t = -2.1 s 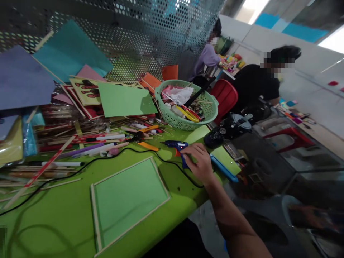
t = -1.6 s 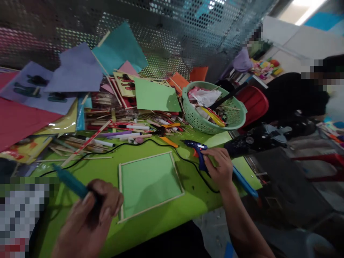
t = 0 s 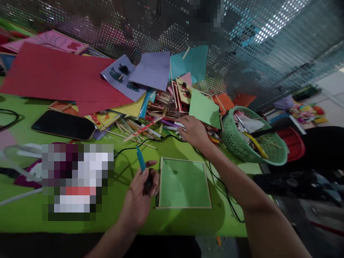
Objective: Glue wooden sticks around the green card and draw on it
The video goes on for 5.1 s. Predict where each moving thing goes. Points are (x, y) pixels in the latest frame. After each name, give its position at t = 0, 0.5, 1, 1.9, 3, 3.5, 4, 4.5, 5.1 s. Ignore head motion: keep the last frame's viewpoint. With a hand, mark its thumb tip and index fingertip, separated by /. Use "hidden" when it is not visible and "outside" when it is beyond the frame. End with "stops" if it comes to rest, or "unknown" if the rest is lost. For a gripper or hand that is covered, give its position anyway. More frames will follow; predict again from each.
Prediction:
teal pen: (142, 166) (147, 162) (171, 136) (155, 121) (158, 124) stops
orange mechanical pencil: hidden hidden hidden hidden hidden hidden (178, 150) (178, 173) (213, 173)
left hand: (151, 168)/(155, 165) (155, 173)/(157, 169) (153, 170)/(153, 158) (152, 170)/(153, 162) (155, 173)/(156, 164) (155, 172)/(155, 164) (156, 172)/(154, 161) (178, 175)/(174, 167) (195, 183)/(189, 180)
right hand: (179, 129)/(174, 123) (143, 171)/(147, 172) (168, 135)/(164, 133) (165, 126)/(160, 120) (159, 135)/(157, 134) (152, 134)/(149, 131) (193, 151)/(192, 149) (187, 178)/(186, 174) (204, 182)/(201, 175)

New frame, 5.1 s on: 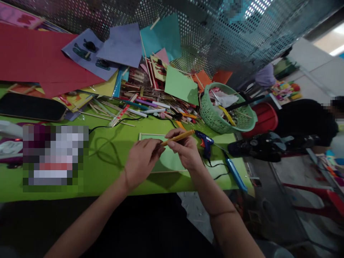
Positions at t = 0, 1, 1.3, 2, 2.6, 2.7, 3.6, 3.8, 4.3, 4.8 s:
orange mechanical pencil: (178, 137) (188, 134) (184, 133) (173, 133) (173, 133) (173, 133) (176, 134) stops
left hand: (164, 147)/(162, 148) (173, 137)/(173, 135) (179, 136)/(174, 138) (166, 137)/(164, 142) (168, 136)/(167, 140) (168, 136)/(165, 141) (169, 136)/(167, 141) (171, 134)/(171, 137) (172, 137)/(167, 142) (169, 138)/(165, 143)
right hand: (167, 142)/(168, 139) (185, 134)/(172, 127) (180, 132)/(170, 126) (172, 131)/(171, 133) (175, 131)/(172, 132) (174, 131)/(172, 133) (177, 132)/(174, 133) (179, 131)/(174, 131) (176, 134)/(172, 133) (175, 133)/(174, 135)

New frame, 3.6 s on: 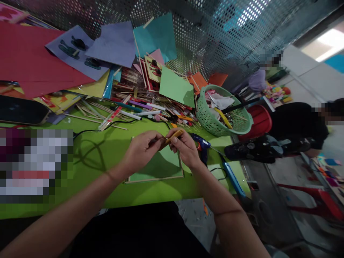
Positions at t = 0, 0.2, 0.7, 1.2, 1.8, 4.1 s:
left hand: (162, 140)/(161, 146) (165, 139)/(165, 142) (166, 142)/(161, 147) (163, 142)/(159, 148) (164, 144)/(159, 151) (109, 192)/(114, 177)

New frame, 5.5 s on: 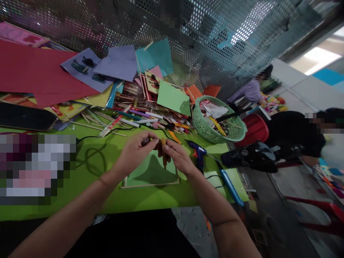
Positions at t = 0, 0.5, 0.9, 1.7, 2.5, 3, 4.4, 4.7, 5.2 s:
left hand: (159, 140)/(158, 143) (159, 142)/(159, 142) (154, 141)/(155, 145) (148, 141)/(150, 144) (162, 142)/(163, 144) (157, 145)/(156, 150) (156, 143)/(156, 149) (156, 145)/(154, 150) (133, 156)/(128, 166)

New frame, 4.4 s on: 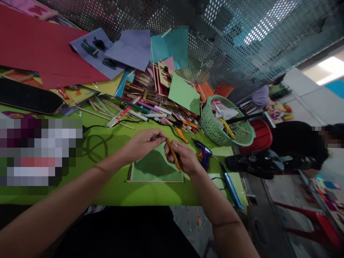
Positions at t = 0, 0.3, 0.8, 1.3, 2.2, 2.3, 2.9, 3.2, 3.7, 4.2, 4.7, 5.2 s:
left hand: (167, 139)/(166, 145) (166, 140)/(163, 146) (146, 150)/(139, 160) (106, 188)/(112, 186) (165, 139)/(164, 143) (164, 138)/(163, 143) (167, 141)/(165, 147) (170, 141)/(167, 147) (167, 139)/(166, 144) stops

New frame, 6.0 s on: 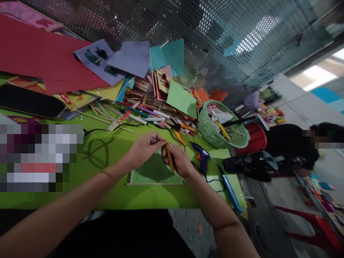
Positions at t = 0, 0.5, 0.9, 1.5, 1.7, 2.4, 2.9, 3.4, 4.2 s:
orange mechanical pencil: (170, 158) (170, 156) (170, 156) (176, 155) (177, 154) (183, 147) (186, 144) (197, 133) (176, 153)
left hand: (169, 142)/(164, 146) (165, 140)/(164, 145) (163, 139)/(164, 143) (81, 196)/(94, 180) (123, 154)/(129, 150) (136, 157)/(142, 145) (137, 158)/(143, 147) (139, 162)/(142, 148) (140, 196)/(150, 182)
right hand: (168, 143)/(163, 155) (170, 143)/(164, 155) (169, 143)/(163, 154) (175, 140)/(169, 150) (177, 140)/(171, 148) (186, 134)/(181, 140) (192, 137)/(194, 139) (206, 132)/(200, 132) (176, 150)/(172, 151)

